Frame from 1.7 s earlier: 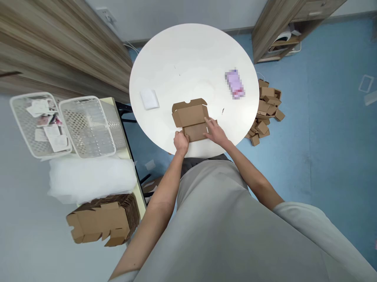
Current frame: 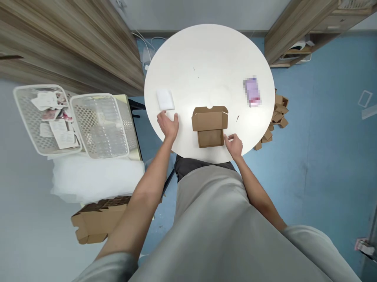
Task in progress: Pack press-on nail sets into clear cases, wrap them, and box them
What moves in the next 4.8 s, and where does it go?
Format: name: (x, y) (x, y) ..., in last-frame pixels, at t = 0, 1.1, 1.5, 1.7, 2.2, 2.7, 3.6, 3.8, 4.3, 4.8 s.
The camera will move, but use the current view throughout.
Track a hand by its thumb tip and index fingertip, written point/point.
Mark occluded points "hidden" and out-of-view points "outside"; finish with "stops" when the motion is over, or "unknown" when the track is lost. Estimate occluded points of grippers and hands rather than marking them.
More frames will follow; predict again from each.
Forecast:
brown cardboard mailer box: (210, 129) (214, 127) (214, 127) (214, 127) (214, 127) (214, 127) (216, 131) (217, 138) (217, 148) (216, 143)
white foam-wrapped packet: (166, 100) (182, 139) (202, 145) (213, 141) (214, 137) (210, 135) (216, 142) stops
left hand: (176, 115)/(168, 111) (179, 143)/(179, 142) (200, 147)/(197, 144) (213, 149)/(210, 142) (209, 139)/(205, 133) (208, 137)/(203, 130) (198, 127)/(198, 120) (199, 135)/(194, 125) (204, 153)/(197, 140) (203, 141)/(197, 127)
right hand: (224, 134)/(228, 139) (207, 137)/(207, 140) (211, 140)/(204, 139) (208, 144)/(207, 139) (209, 134)/(210, 133) (209, 136)/(210, 134) (224, 126)/(223, 120) (225, 133)/(225, 123) (227, 148)/(223, 141) (225, 140)/(223, 134)

